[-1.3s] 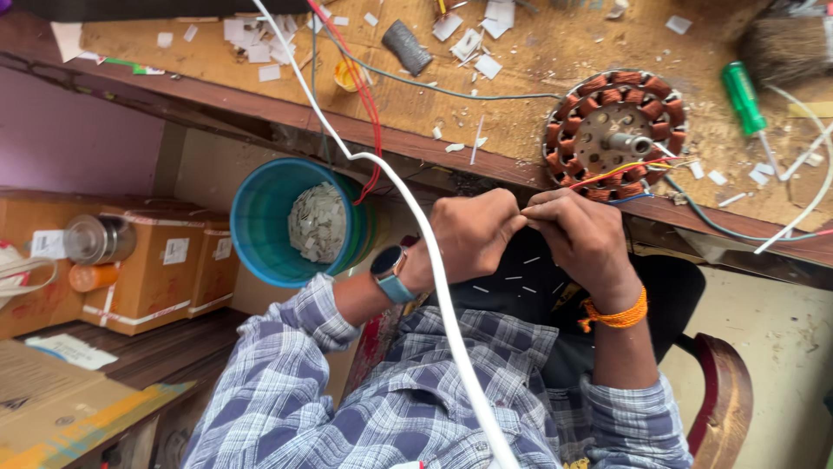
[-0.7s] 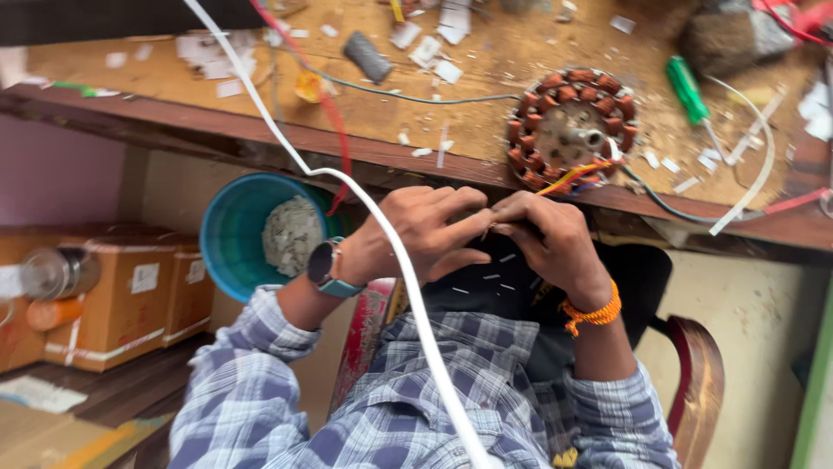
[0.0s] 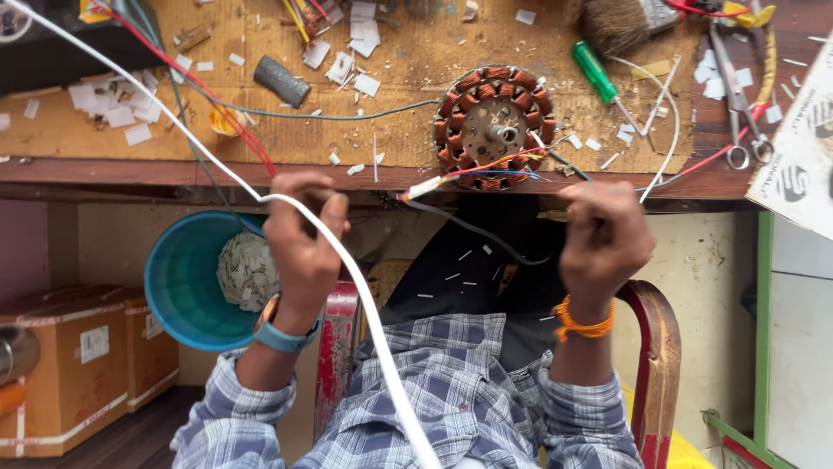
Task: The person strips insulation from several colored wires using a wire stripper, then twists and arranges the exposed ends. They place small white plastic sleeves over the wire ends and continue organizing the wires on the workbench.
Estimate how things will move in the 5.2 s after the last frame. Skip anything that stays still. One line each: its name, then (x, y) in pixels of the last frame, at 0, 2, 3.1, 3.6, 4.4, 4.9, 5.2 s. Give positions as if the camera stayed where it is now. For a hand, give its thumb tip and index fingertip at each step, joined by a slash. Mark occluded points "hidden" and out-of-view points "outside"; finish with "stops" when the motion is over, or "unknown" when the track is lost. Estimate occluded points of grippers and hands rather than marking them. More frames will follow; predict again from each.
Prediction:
copper-wound fan stator: (495, 128) (495, 128) (471, 123) (460, 120) (467, 126) stops
bunch of colored lead wires with white sleeves: (466, 173) (490, 194) (404, 180) (406, 208) (410, 208) (414, 215) (420, 213)
yellow-handled soldering tool with red lead: (745, 16) (745, 16) (745, 16) (745, 16) (762, 17) (695, 122) (637, 211)
steel scissors: (735, 102) hidden (792, 105) stops
left hand: (336, 195)/(326, 188) (474, 232)/(466, 221) (526, 162)/(526, 139) (521, 163)/(521, 147) (504, 170)/(521, 149) (518, 165)/(523, 142) (526, 163)/(531, 146)

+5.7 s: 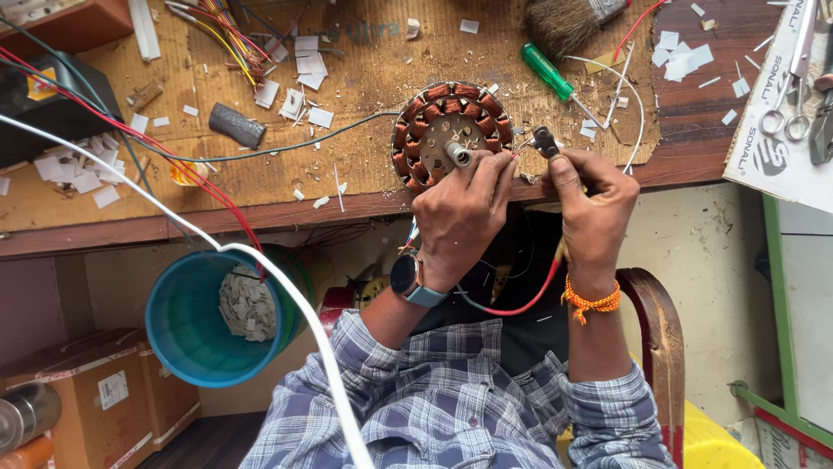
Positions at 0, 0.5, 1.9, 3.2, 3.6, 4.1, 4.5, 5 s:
yellow-handled soldering tool with red lead: (553, 156) (547, 151) (536, 164) stops

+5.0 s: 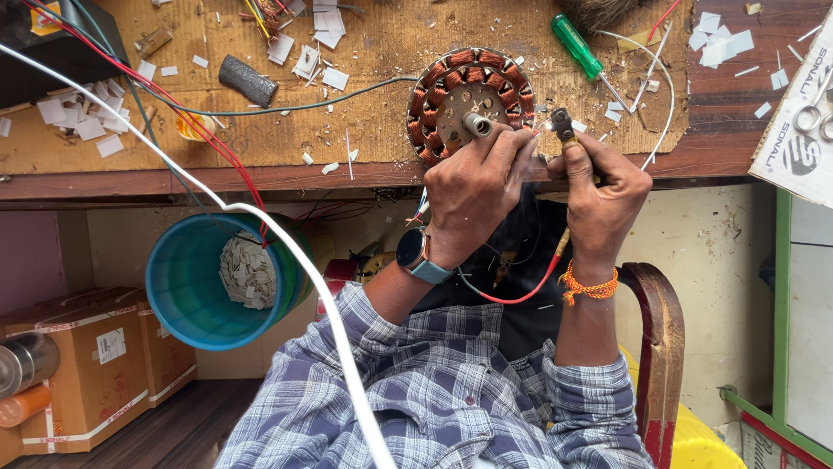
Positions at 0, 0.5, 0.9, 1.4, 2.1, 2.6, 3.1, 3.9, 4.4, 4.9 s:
copper-wound fan stator: (470, 111) (469, 110) (469, 110) (467, 109) (478, 108) (488, 102) (482, 98) stops
bunch of colored lead wires with white sleeves: (422, 206) (420, 206) (418, 211) (508, 155) (521, 151) (535, 141) (539, 119) stops
yellow-handled soldering tool with red lead: (568, 138) (566, 138) (573, 136) (598, 125) (642, 117) (622, 119) (596, 134) (565, 138) stops
left hand: (534, 145)/(529, 134) (533, 146)/(527, 133) (518, 151)/(519, 115) (494, 161)/(499, 138) (515, 163)/(494, 163) (529, 155)/(512, 156) (533, 138)/(520, 135) (535, 139)/(523, 136) (537, 137)/(518, 145) (537, 136)/(514, 144)
right hand: (567, 142)/(565, 132) (567, 144)/(565, 133) (578, 138)/(571, 131) (607, 126)/(593, 129) (642, 124)/(636, 120) (631, 124)/(619, 130) (602, 137)/(601, 131) (568, 145)/(569, 139) stops

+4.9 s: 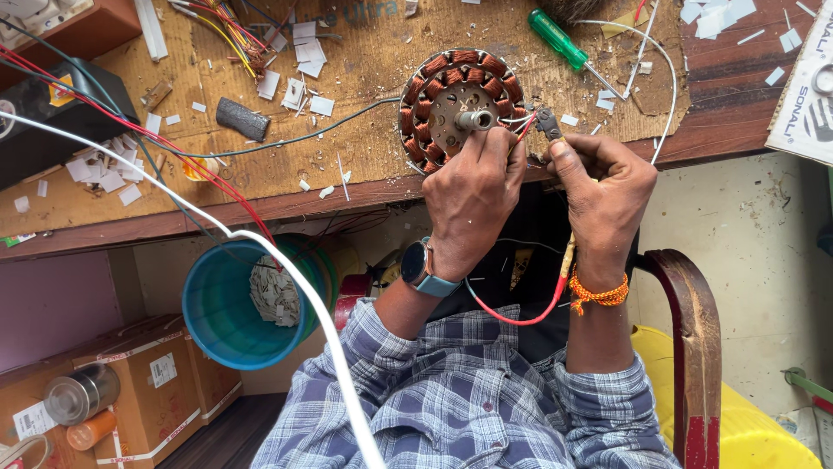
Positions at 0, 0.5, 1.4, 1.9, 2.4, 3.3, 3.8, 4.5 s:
bunch of colored lead wires with white sleeves: (523, 125) (522, 127) (523, 126) (524, 127) (523, 126) (521, 127) (517, 144) (511, 136)
yellow-handled soldering tool with red lead: (554, 138) (551, 139) (552, 138) (552, 138) (551, 139) (549, 141) (566, 133) (600, 126)
left hand: (524, 141)/(502, 153) (524, 141)/(500, 154) (523, 140)/(500, 154) (524, 141)/(501, 154) (523, 142)/(501, 154) (523, 142)/(499, 152) (519, 175)/(516, 153) (520, 162)/(510, 153)
right hand: (556, 145)/(559, 137) (553, 146)/(557, 138) (552, 145)/(557, 138) (552, 145)/(556, 138) (550, 146)/(556, 139) (551, 146)/(557, 138) (569, 137)/(571, 123) (602, 131)/(598, 126)

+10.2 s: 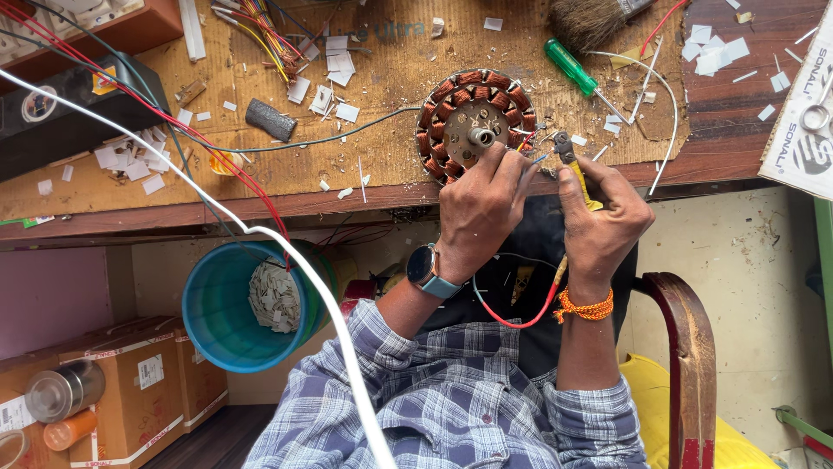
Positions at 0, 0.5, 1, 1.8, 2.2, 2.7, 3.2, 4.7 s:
bunch of colored lead wires with white sleeves: (526, 149) (524, 149) (500, 165) (440, 198) (440, 198) (440, 198) (464, 213) (461, 227)
yellow-handled soldering tool with red lead: (573, 163) (575, 162) (616, 206) hidden hidden outside stops
left hand: (537, 169)/(519, 171) (539, 167)/(519, 170) (520, 208)/(511, 179) (466, 307)/(462, 285) (449, 284)/(441, 271) (470, 256)/(468, 243) (490, 203)/(484, 194) (517, 168)/(504, 153)
right hand: (563, 169)/(579, 157) (567, 167)/(580, 156) (622, 207)/(626, 193) unknown

